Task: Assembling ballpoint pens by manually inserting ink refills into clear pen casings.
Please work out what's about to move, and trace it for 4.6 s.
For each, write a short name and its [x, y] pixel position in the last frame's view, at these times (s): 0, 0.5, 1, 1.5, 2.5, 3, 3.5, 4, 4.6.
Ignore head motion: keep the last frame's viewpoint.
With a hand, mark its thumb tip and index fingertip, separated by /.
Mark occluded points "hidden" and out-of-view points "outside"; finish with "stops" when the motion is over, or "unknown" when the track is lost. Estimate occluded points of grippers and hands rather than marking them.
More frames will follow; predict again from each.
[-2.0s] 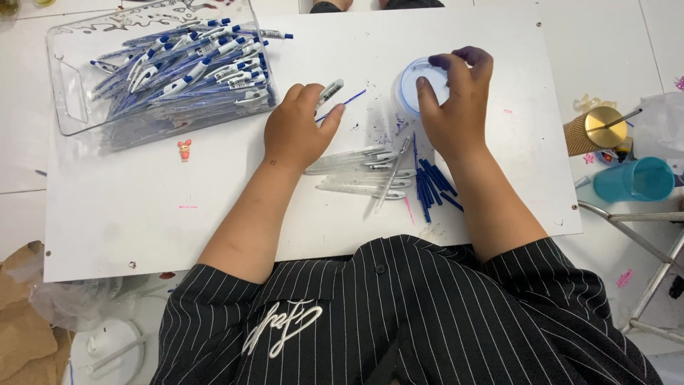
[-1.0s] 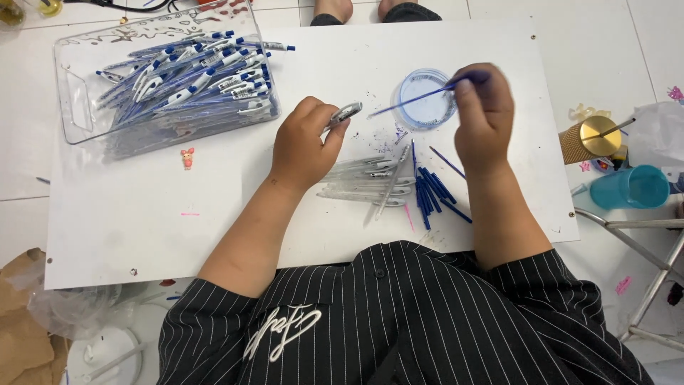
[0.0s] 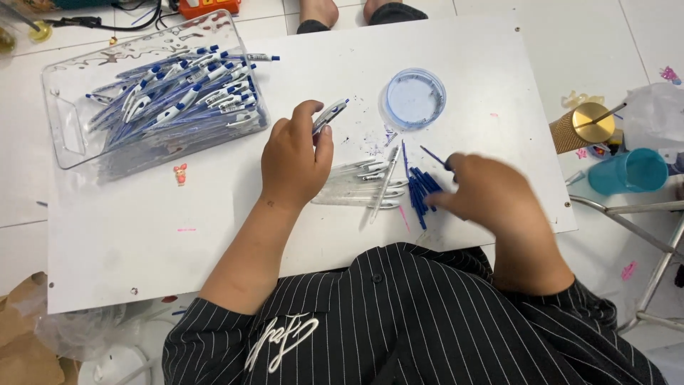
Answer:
clear pen casing with white clip: [323, 121] [339, 126] [346, 124] [347, 123] [354, 131] [353, 135] [353, 139] [348, 141] [348, 143]
blue pen plunger: hidden hidden hidden hidden [428, 136] [404, 123] [397, 123] [384, 128] hidden
clear pen casing with white clip: [384, 184] [384, 184] [396, 165] [393, 166] [384, 170] stops
bunch of blue pen plungers: [422, 192] [411, 163] [409, 156] [405, 171] [398, 174] stops
left hand: [322, 127]/[319, 108] [333, 134]/[335, 112] [343, 133]/[347, 108] [345, 133]/[348, 107] [355, 141]/[353, 122] [352, 140]/[352, 125] [350, 143]/[352, 129] [345, 148]/[347, 120] [345, 152]/[348, 127]
right hand: [438, 203]/[453, 175] [422, 184]/[427, 144] [397, 212]/[398, 166] [390, 189]/[389, 135] [439, 150]/[441, 138] [431, 124]/[424, 116] [415, 119]/[404, 115] [378, 130]/[380, 117] [387, 126]/[384, 132]

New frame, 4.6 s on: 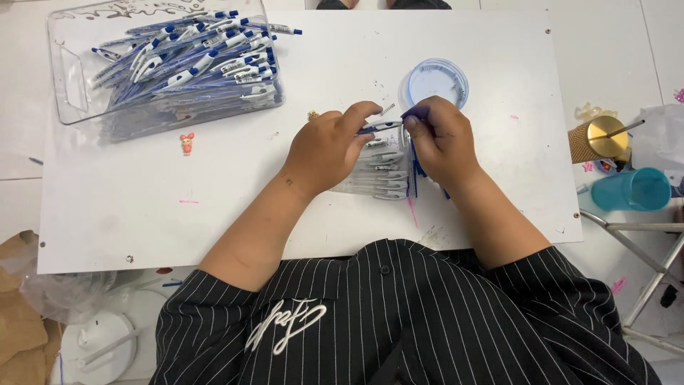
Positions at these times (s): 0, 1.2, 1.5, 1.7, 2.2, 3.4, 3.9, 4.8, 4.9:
clear pen casing with white clip: hidden [360, 140] [360, 140] [364, 125] [364, 114] [364, 107] [369, 116] stops
thin blue ink refill: [415, 174] [415, 174] [415, 174] [415, 174] [415, 174] [415, 174] [415, 174] [396, 173] [401, 164]
left hand: [366, 137]/[373, 111] [355, 146]/[353, 136] [355, 142]/[355, 136] [358, 128]/[358, 122] [355, 117]/[356, 112] [358, 113]/[356, 105] [366, 121]/[364, 113] [358, 116]/[360, 106] [358, 117]/[360, 107]
right hand: [412, 115]/[407, 121] [417, 97]/[412, 86] [391, 112]/[388, 107] [393, 107]/[393, 99] [397, 105]/[394, 101] [424, 141]/[426, 125] [419, 146]/[411, 131] [414, 144]/[400, 141] [418, 140]/[408, 135]

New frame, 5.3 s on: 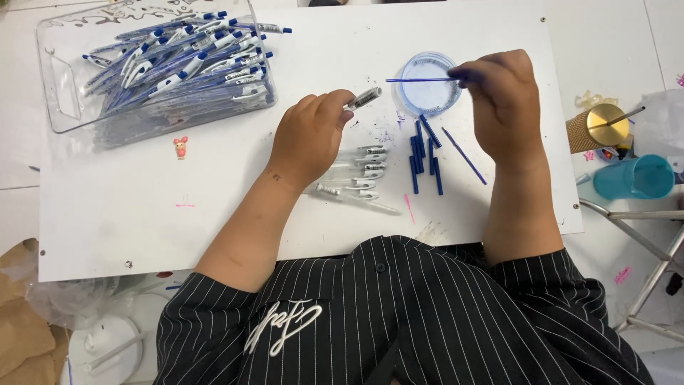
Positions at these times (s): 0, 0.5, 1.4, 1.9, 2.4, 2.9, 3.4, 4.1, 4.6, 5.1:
clear pen casing with white clip: [356, 103] [367, 115] [367, 119] [360, 112] [367, 119] [365, 115] [364, 115] [365, 115] [371, 122] [372, 119]
thin blue ink refill: [425, 80] [481, 72] [429, 99] hidden hidden hidden hidden hidden hidden hidden
blue pen plunger: [430, 130] [430, 130] [430, 130] [430, 130] [428, 127] [431, 94] [429, 99] [415, 104] [412, 113] [407, 112]
left hand: [350, 112]/[350, 103] [362, 124]/[361, 112] [362, 125]/[362, 113] [357, 121]/[352, 109] [363, 125]/[359, 114] [363, 123]/[362, 108] [360, 122]/[362, 107] [361, 124]/[360, 110] stops
right hand: [467, 78]/[454, 72] [441, 95]/[445, 83] [393, 111]/[396, 82] [467, 152]/[470, 134] [442, 137]/[442, 121] [442, 101]/[439, 90] [447, 99]/[444, 93] [437, 102]/[433, 97] [414, 111]/[412, 105] [419, 105]/[413, 104]

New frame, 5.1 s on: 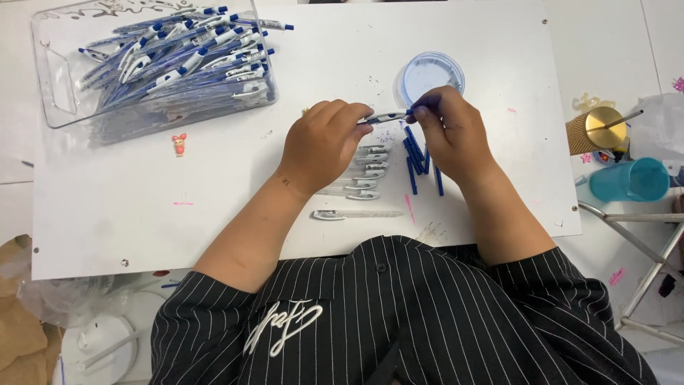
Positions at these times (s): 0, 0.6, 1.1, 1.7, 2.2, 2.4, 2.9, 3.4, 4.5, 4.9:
clear pen casing with white clip: [374, 119] [374, 119] [156, 52] hidden hidden hidden hidden hidden hidden hidden
clear pen casing with white clip: [360, 150] [360, 150] [360, 150] [352, 143] [351, 114] [361, 111] [364, 113] [369, 117] [371, 121] [371, 110]
left hand: [367, 124]/[367, 112] [370, 124]/[369, 110] [181, 63]/[185, 48] [346, 142]/[342, 141] [334, 121]/[338, 112] [343, 116]/[347, 111] [346, 120]/[353, 113] [353, 125]/[358, 115] [355, 126]/[360, 118] [352, 118]/[360, 112]
right hand: [421, 105]/[416, 104] [423, 98]/[406, 126] [463, 61]/[454, 67] [459, 81]/[464, 80] [461, 139]/[466, 125] [447, 128]/[448, 111] [442, 92]/[448, 71] [441, 90]/[438, 66] [439, 79]/[439, 71] [416, 98]/[411, 92]

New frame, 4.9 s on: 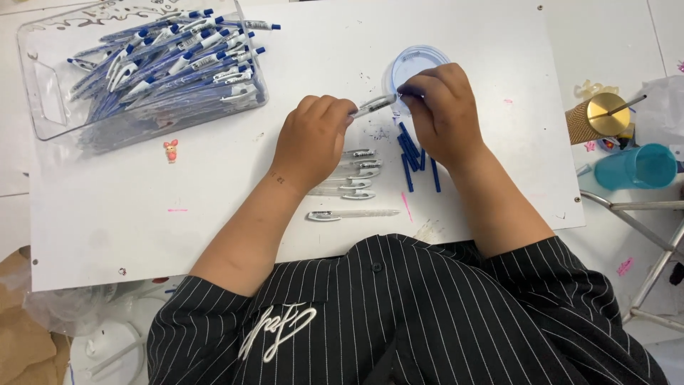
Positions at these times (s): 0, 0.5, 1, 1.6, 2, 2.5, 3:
clear pen casing with white clip: [363, 109] [362, 110] [353, 92] [348, 88] [360, 100] [364, 104] [372, 115]
thin blue ink refill: [459, 148] [459, 148] [459, 148] [459, 148] [446, 132] [457, 95] [453, 80]
left hand: [346, 118]/[353, 112] [343, 117]/[352, 111] [338, 108]/[340, 99] [336, 104]/[334, 95] [346, 110]/[346, 104] [353, 116]/[353, 109] [356, 124]/[358, 118]
right hand: [409, 96]/[403, 90] [399, 101]/[404, 94] [415, 86]/[421, 71] [452, 115]/[460, 106] [444, 124]/[446, 113] [451, 98]/[449, 69] [436, 86]/[415, 83]

